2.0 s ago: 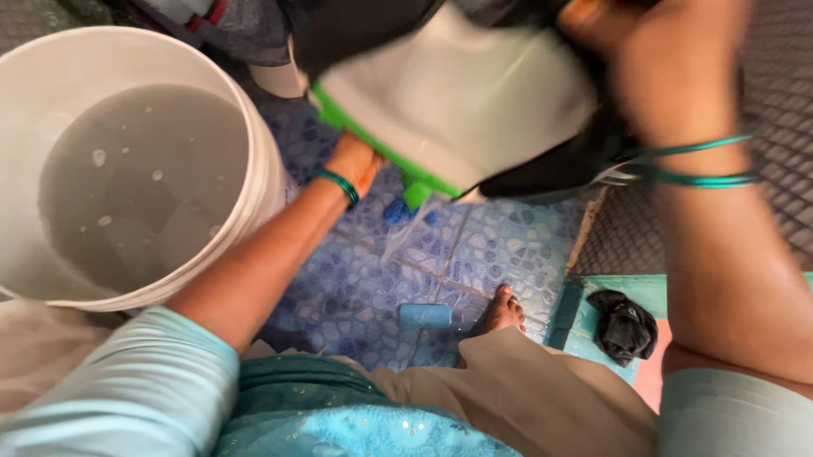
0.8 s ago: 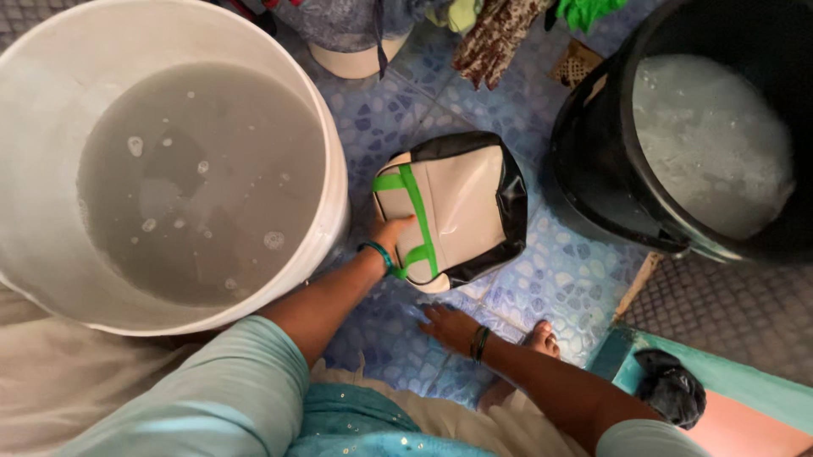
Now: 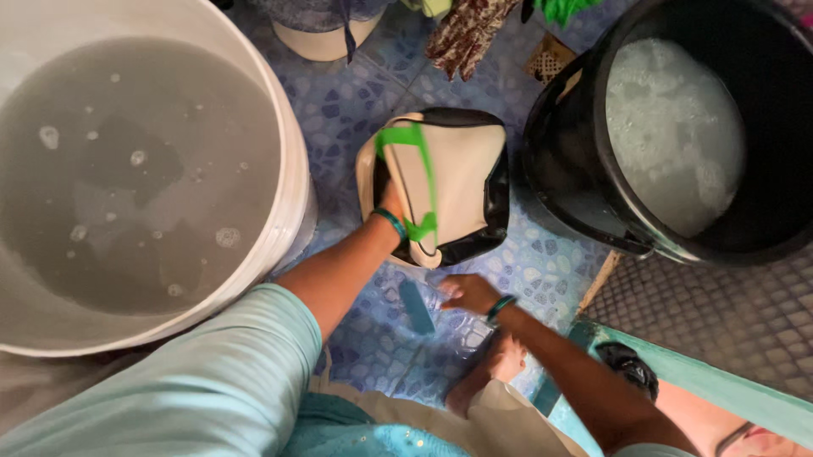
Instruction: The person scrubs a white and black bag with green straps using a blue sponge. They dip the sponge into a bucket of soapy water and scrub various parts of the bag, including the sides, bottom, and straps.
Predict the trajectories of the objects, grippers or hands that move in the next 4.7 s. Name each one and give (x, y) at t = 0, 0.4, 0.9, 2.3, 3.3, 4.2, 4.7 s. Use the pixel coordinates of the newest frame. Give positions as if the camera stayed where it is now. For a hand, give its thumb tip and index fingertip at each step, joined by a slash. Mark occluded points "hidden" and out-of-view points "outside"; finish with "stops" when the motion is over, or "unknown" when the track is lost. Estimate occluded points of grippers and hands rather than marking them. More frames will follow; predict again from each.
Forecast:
white and black bag with green straps: (436, 188) (443, 191) (437, 192) (423, 250) (439, 272) (459, 252) (434, 250)
flat blue sponge: (417, 307) (417, 292) hidden (515, 252) (480, 195) (492, 248) (474, 270)
left hand: (409, 168)/(426, 170) (408, 191)/(421, 198) (435, 212)/(439, 222) (451, 259)/(492, 255) (458, 296)/(497, 289) (469, 305)/(479, 283) (410, 332)/(417, 314)
right hand: (446, 307)/(444, 287) (413, 316)/(411, 285) (434, 295)/(442, 270) (519, 152)/(530, 134) (459, 217)/(510, 181) (470, 250)/(505, 241) (443, 263)/(423, 238)

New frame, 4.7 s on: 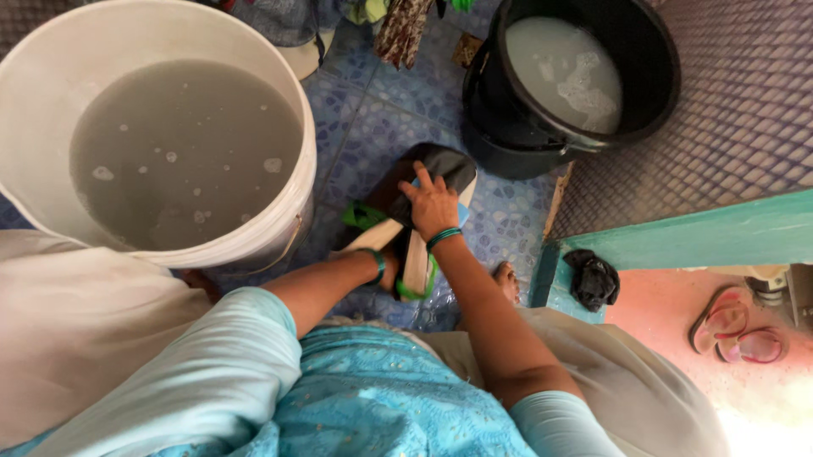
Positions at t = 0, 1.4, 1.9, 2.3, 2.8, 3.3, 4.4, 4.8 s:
white and black bag with green straps: (409, 218) (404, 217) (409, 214) (412, 226) (425, 236) (407, 227) (414, 180) (410, 180)
flat blue sponge: (445, 203) hidden hidden hidden hidden (458, 186) hidden hidden
left hand: (407, 289)/(408, 276) (408, 189)/(424, 198) (421, 197)/(438, 206) (417, 186)/(435, 195) (434, 208)/(449, 219) (412, 176)/(429, 185) (434, 180)/(433, 158) (413, 232)/(381, 171)
right hand: (421, 201)/(402, 186) (432, 167)/(442, 163) (454, 172)/(468, 169) (439, 175)/(443, 160) (470, 183)/(473, 180) (455, 179)/(464, 185) (475, 161)/(467, 167) (462, 154)/(456, 155)

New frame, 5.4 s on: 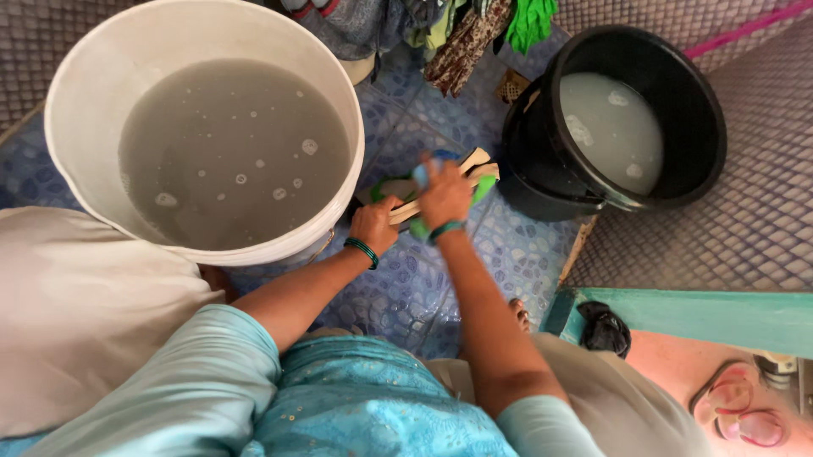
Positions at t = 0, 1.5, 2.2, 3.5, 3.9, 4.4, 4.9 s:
white and black bag with green straps: (426, 197) (429, 186) (442, 186) (442, 206) (434, 215) (427, 211) (420, 204)
flat blue sponge: (424, 175) (772, 229) hidden (656, 328) (659, 328) (624, 325) (624, 325)
left hand: (392, 217)/(399, 204) (397, 202)/(376, 182) (411, 213)/(388, 184) (436, 152)/(432, 126) (416, 135)/(422, 99) (418, 127)/(421, 83) (432, 140)/(429, 95)
right hand: (422, 181)/(427, 159) (763, 243)/(761, 217) (583, 364)/(587, 357) (619, 316)/(618, 312) (622, 287)/(617, 289) (662, 200)/(614, 198) (468, 168)/(469, 138)

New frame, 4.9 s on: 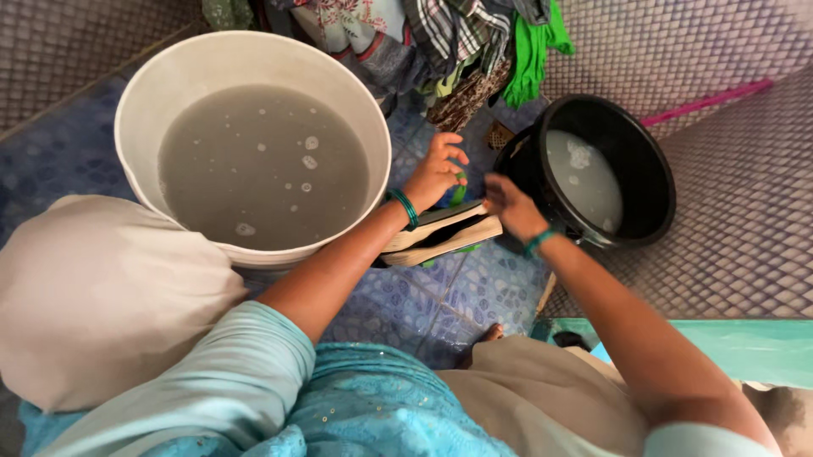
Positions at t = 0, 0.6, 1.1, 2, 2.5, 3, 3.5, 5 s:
white and black bag with green straps: (441, 234) (444, 235) (447, 230) (449, 235) (443, 206) (439, 232) (429, 233) (438, 233)
left hand: (455, 179)/(457, 141) (425, 198)/(410, 170) (408, 195)/(407, 201) (429, 179)/(436, 187) (464, 171)/(480, 199) (479, 191)/(458, 201) (456, 186)/(447, 184) (474, 182)/(482, 153)
right hand: (484, 205)/(484, 180) (463, 162)/(466, 163) (450, 155)/(449, 151) (487, 241)/(479, 237) (505, 193)/(511, 175) (439, 214)/(455, 202) (466, 205)/(465, 194) (480, 176)/(474, 183)

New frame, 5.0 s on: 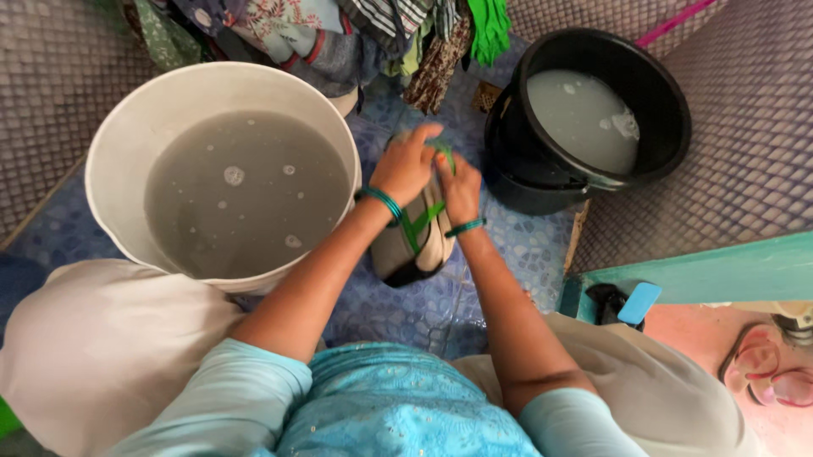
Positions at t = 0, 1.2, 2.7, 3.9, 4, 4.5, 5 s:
white and black bag with green straps: (412, 222) (418, 242) (432, 226) (436, 221) stops
left hand: (434, 162)/(435, 130) (435, 168)/(432, 186) (416, 178)/(447, 177) (398, 174)/(443, 176) (400, 176)/(442, 178) (393, 169)/(442, 175) (402, 173)/(447, 179)
right hand: (439, 154)/(437, 162) (458, 162)/(455, 191) (434, 181)/(438, 166) (431, 186)/(446, 167) (448, 178)/(466, 164) (418, 187)/(433, 174) (440, 181)/(457, 167)

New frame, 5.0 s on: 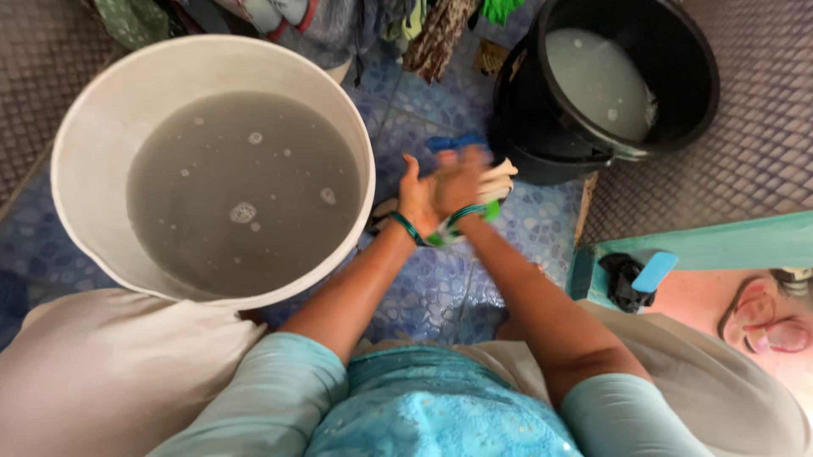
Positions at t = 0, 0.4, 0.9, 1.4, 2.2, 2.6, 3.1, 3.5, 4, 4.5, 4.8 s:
white and black bag with green straps: (445, 203) (448, 196) (442, 209) (452, 207) (443, 229) (421, 244) (408, 233) (414, 236) (414, 224) (413, 220) (408, 219)
left hand: (404, 154)/(454, 159) (397, 153)/(447, 150) (417, 153)/(465, 162) (430, 148)/(461, 146) (408, 145)/(443, 149) (399, 175)/(423, 159) (382, 181)/(409, 166) (405, 181)/(425, 172) (395, 172)/(415, 158) (405, 173)/(425, 163) (400, 171)/(425, 160)
right hand: (446, 160)/(463, 144) (435, 165)/(447, 144) (466, 144)/(475, 136) (487, 192)/(480, 188) (483, 160)/(477, 165) (470, 172)/(461, 182) (466, 184)/(448, 196) (411, 176)/(412, 163) (396, 200)/(399, 174) (415, 158)/(428, 141) (404, 164)/(417, 141)

